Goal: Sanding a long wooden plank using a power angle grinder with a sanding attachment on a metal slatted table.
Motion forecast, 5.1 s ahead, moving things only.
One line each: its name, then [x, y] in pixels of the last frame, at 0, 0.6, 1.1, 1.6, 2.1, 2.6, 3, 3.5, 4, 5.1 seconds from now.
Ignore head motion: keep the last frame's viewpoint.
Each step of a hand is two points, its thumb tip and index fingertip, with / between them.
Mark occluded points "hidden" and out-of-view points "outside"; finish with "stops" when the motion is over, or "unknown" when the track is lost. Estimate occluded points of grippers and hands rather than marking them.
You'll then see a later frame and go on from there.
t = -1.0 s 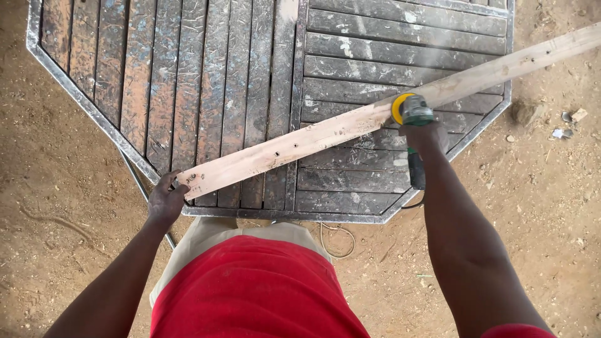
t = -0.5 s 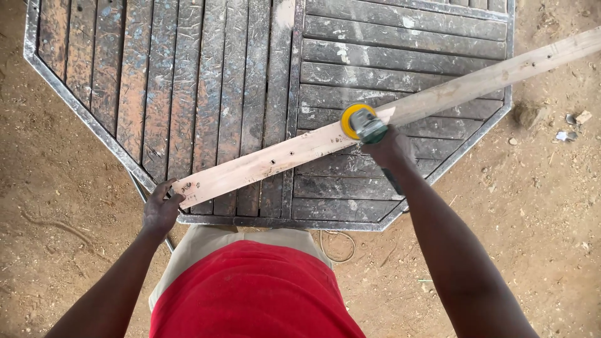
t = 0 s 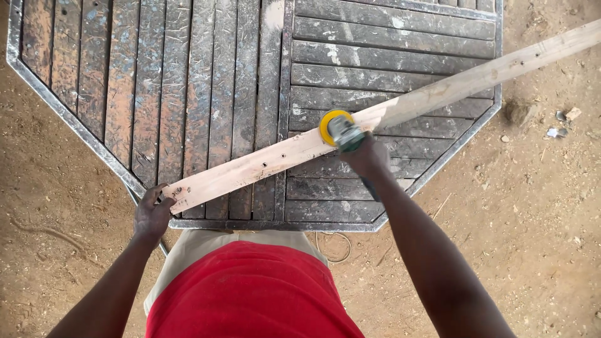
angle grinder with yellow sanding disc: [347, 137] [420, 122] [418, 131] [368, 146] [395, 127] [438, 115] [380, 119] [374, 125] [306, 152] [295, 160]
left hand: [172, 200]/[165, 186] [172, 199]/[164, 186] [172, 197]/[165, 185] [173, 198]/[166, 186] [170, 199]/[161, 185] [170, 200]/[163, 187] [171, 198]/[163, 186] [170, 195]/[163, 184] [165, 185]/[166, 177] [146, 178]/[159, 185]
right hand: [332, 158]/[359, 142] [402, 142]/[423, 133] [399, 150]/[420, 143] [361, 164]/[381, 150] [384, 148]/[402, 140] [417, 134]/[439, 129] [370, 142]/[388, 130] [359, 147]/[379, 139] [297, 175]/[320, 155] [277, 184]/[303, 170]

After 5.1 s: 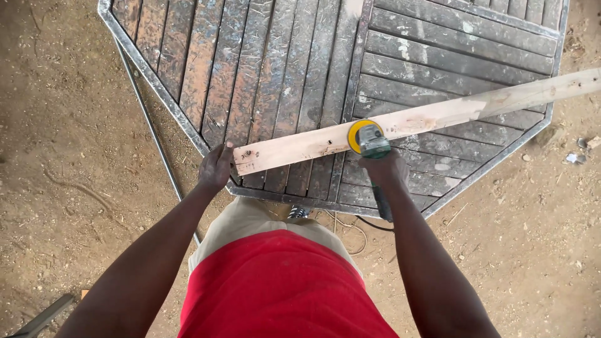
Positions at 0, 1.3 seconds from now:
angle grinder with yellow sanding disc: [373, 145] [274, 151]
left hand: [231, 142]/[236, 151] [200, 119]/[224, 136]
right hand: [354, 164]/[376, 156] [255, 171]/[288, 160]

